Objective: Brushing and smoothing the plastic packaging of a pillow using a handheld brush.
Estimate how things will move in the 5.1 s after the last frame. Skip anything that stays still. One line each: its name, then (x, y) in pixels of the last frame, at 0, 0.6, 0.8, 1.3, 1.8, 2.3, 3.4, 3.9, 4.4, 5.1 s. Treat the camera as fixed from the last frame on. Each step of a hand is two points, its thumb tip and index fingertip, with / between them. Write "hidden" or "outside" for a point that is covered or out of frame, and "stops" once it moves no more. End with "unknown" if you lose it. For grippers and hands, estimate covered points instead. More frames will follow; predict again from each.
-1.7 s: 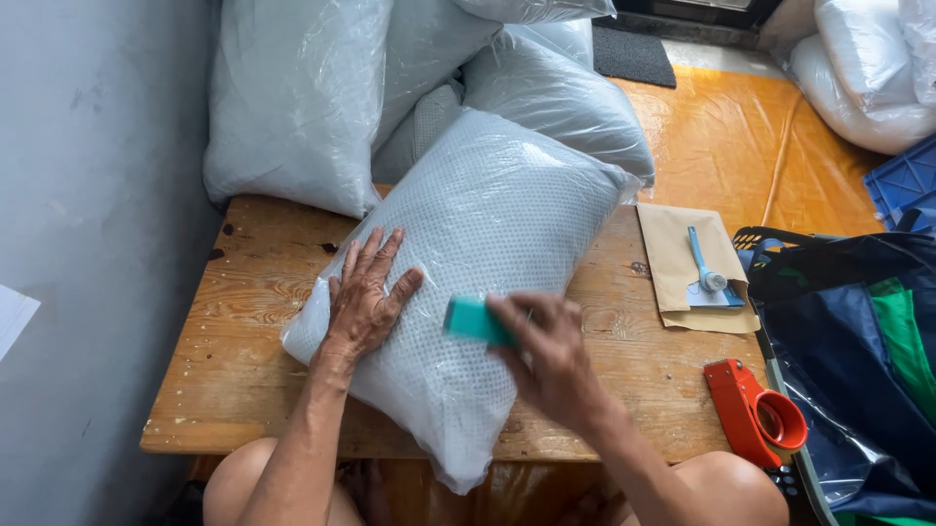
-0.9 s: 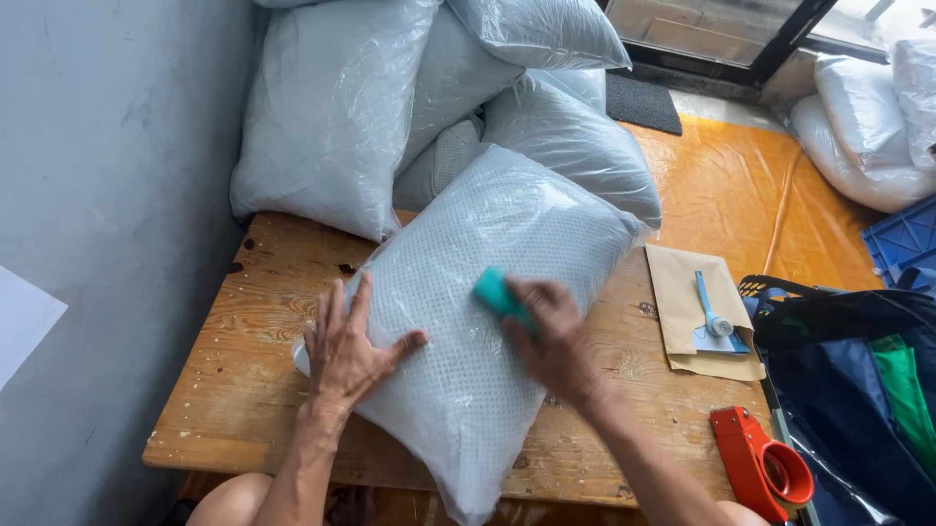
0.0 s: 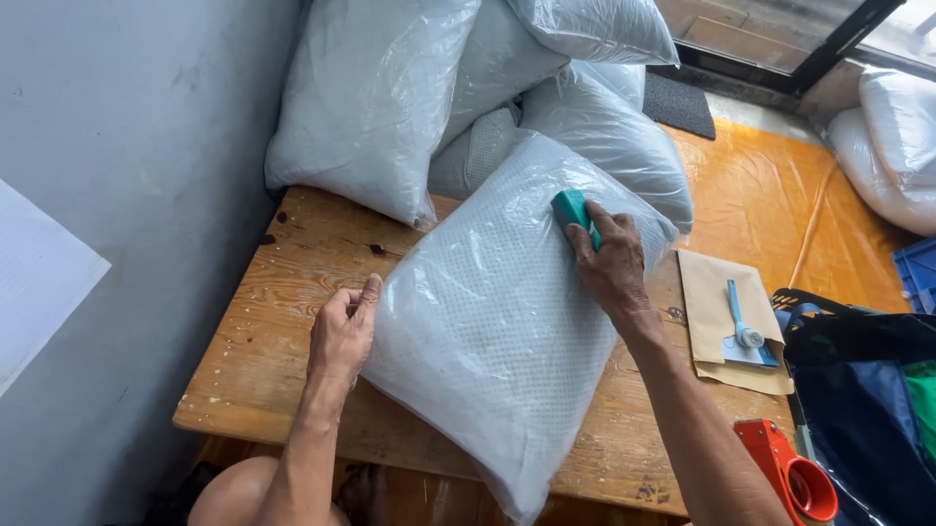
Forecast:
white dotted pillow in clear plastic: (509, 307) (510, 306) (523, 273) (526, 308) (533, 313) (547, 299) (520, 318) (500, 304) (507, 294) (502, 288)
teal handheld brush: (575, 215) (577, 207) (452, 336) (550, 191) (489, 188) (610, 399) (704, 341) (658, 279) (686, 350) (662, 350)
left hand: (377, 278)/(373, 298) (377, 278)/(379, 306) (407, 297)/(380, 282) (449, 332)/(411, 287) (463, 346)/(426, 305) (472, 374)/(430, 339) (600, 440)/(590, 353) (578, 410)/(556, 338) (581, 399)/(561, 327) (599, 363)/(584, 299)
right hand: (566, 234)/(581, 209) (566, 225)/(582, 197) (471, 353)/(464, 308) (546, 213)/(555, 187) (489, 191)/(508, 201) (607, 413)/(640, 373) (703, 350)/(706, 341) (662, 309)/(684, 275) (678, 368)/(678, 337) (658, 376)/(671, 340)

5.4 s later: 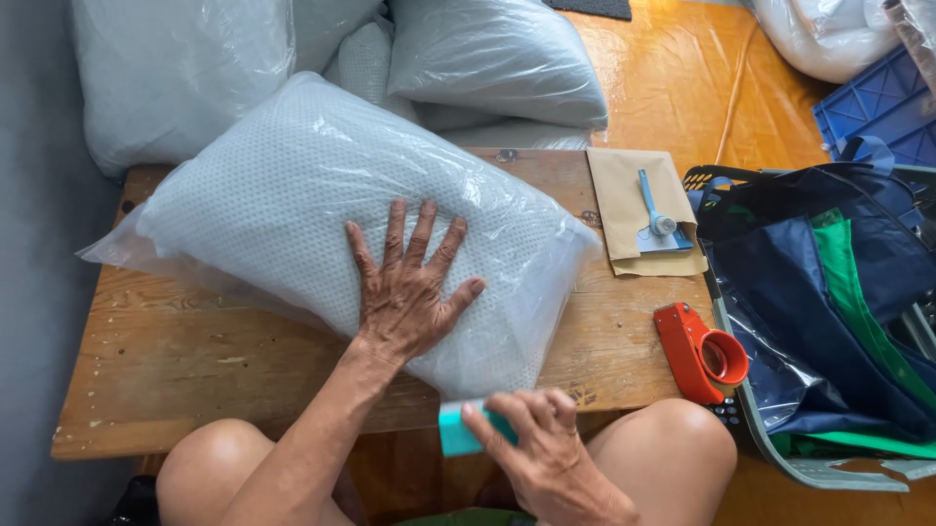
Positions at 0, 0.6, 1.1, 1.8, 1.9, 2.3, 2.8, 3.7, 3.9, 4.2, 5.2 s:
white dotted pillow in clear plastic: (366, 226) (359, 237) (364, 248) (358, 243) (361, 245) (352, 289) (320, 303) (332, 311) (344, 314) (339, 315) (322, 309)
teal handheld brush: (471, 428) (542, 396) (589, 259) (527, 190) (540, 194) (506, 398) (417, 352) (552, 318) (447, 339) (550, 276) (526, 184)
left hand: (485, 286)/(464, 223) (499, 332)/(458, 229) (487, 346)/(446, 247) (472, 357)/(432, 266) (468, 358)/(429, 266) (388, 366)/(346, 309) (360, 381)/(276, 267) (350, 409)/(307, 262) (338, 410)/(290, 269) (357, 429)/(295, 288) (403, 468)/(276, 360)
right hand: (501, 431)/(469, 406) (541, 421)/(562, 380) (572, 267)/(564, 265) (526, 215)/(536, 179) (547, 199)/(545, 194) (503, 416)/(517, 378) (433, 355)/(431, 326) (529, 343)/(563, 309) (454, 345)/(453, 334) (534, 297)/(557, 263) (520, 210)/(530, 183)

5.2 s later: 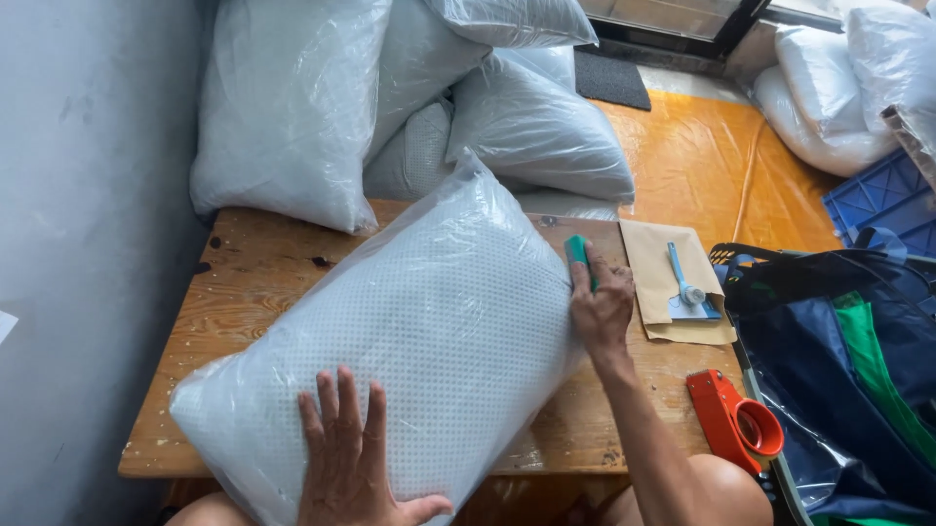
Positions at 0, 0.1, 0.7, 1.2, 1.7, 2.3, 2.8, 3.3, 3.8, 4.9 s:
white dotted pillow in clear plastic: (402, 351) (402, 354) (397, 350) (403, 363) (402, 359) (404, 374) (412, 373) (425, 360) (417, 352) (382, 348)
teal handheld brush: (578, 256) (501, 299) (471, 282) (509, 236) (528, 210) (418, 215) (469, 167) (535, 145) (618, 333) (530, 237)
left hand: (455, 514)/(373, 391) (460, 513)/(369, 402) (419, 463)/(415, 399) (413, 453)/(424, 410) (434, 451)/(432, 423) (440, 458)/(438, 431) (454, 472)/(444, 441) (469, 471)/(448, 452) (453, 468)/(446, 423) (474, 406)/(442, 291)
right hand: (572, 278)/(581, 255) (509, 334)/(511, 304) (483, 310)/(480, 280) (502, 262)/(504, 229) (524, 228)/(530, 206) (427, 245)/(405, 221) (468, 184)/(454, 182) (531, 153)/(534, 132) (622, 339)/(621, 323) (538, 246)/(540, 225)

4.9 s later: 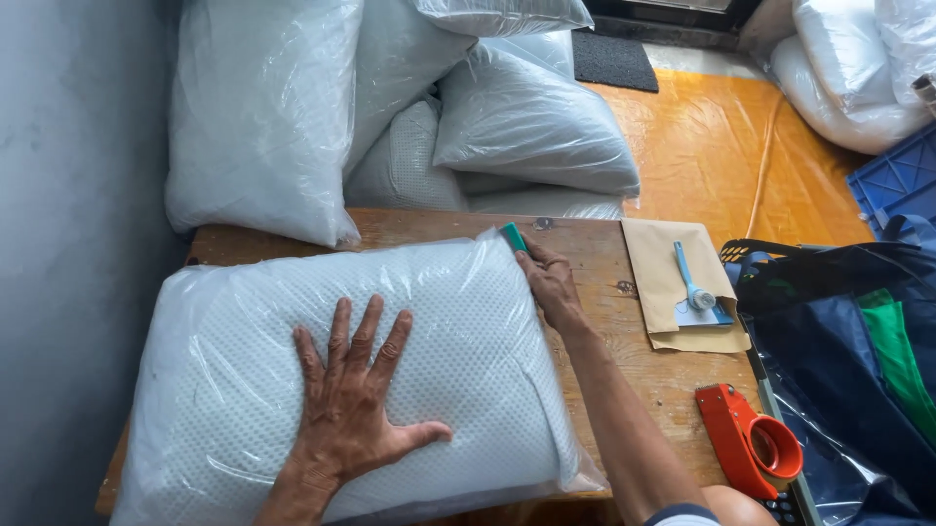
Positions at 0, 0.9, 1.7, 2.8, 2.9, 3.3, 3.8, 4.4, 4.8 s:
white dotted pillow in clear plastic: (344, 380) (343, 384) (356, 376) (363, 379) (362, 380) (364, 383) (361, 376) (350, 377) (346, 361)
teal handheld brush: (513, 238) (561, 398) (594, 404) hidden hidden (578, 338) (558, 339) (510, 456) (553, 382)
left hand: (450, 433)/(406, 314) (454, 431)/(399, 315) (449, 391)/(404, 281) (457, 404)/(414, 293) (457, 405)/(413, 294) (454, 400)/(410, 290) (545, 357)/(518, 286) (539, 327)/(511, 267) (526, 319)/(511, 268)
right hand: (521, 248)/(524, 224) (568, 414)/(561, 381) (582, 428)/(619, 388) (542, 316)/(540, 319) (544, 319)/(543, 329) (571, 358)/(586, 344) (558, 372)/(552, 327) (490, 474)/(520, 456) (551, 407)/(579, 369)

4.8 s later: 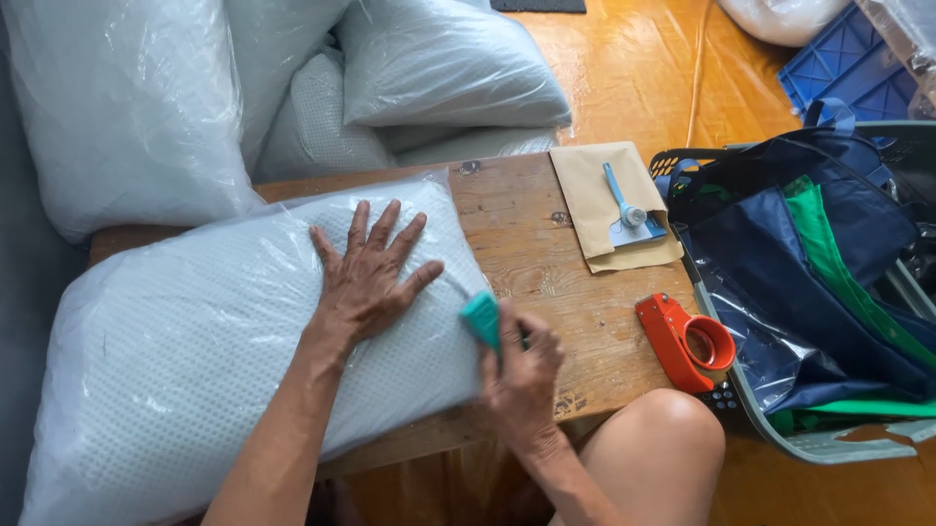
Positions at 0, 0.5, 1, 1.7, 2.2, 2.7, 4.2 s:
white dotted pillow in clear plastic: (256, 336) (271, 337) (254, 345) (296, 349) (341, 342) (361, 334) (347, 336)
teal handheld brush: (483, 319) (473, 228) (355, 168) (473, 220) (304, 165) (477, 104) (508, 195)
left hand: (440, 261)/(423, 212) (454, 325)/(434, 247) (461, 338)/(431, 257) (72, 308)/(8, 352) (228, 414)/(155, 421) (235, 431)/(167, 437) (230, 453)/(149, 434)
right hand: (486, 343)/(505, 301) (476, 246)/(474, 211) (385, 182)/(377, 138) (474, 230)/(473, 219) (330, 188)/(319, 167) (486, 111)/(493, 105) (516, 207)/(516, 194)

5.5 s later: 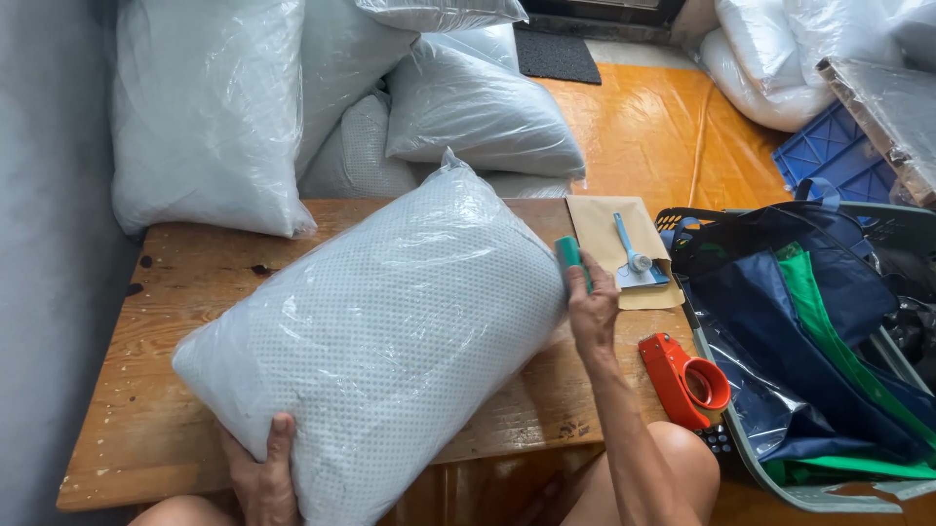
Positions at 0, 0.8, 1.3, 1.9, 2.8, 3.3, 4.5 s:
teal handheld brush: (570, 257) (520, 302) (582, 286) (577, 284) (537, 316) (477, 442) (412, 446)
left hand: (282, 416)/(224, 399) (272, 402)/(238, 396) (272, 398)/(248, 385) (284, 388)/(255, 376) (306, 366)/(245, 382) (310, 397)/(269, 385) (287, 402)/(243, 390)
right hand: (573, 268)/(580, 249) (520, 321)/(525, 292) (574, 302)/(592, 272) (572, 297)/(591, 271) (525, 329)/(556, 300) (476, 465)/(484, 414) (427, 459)/(429, 417)

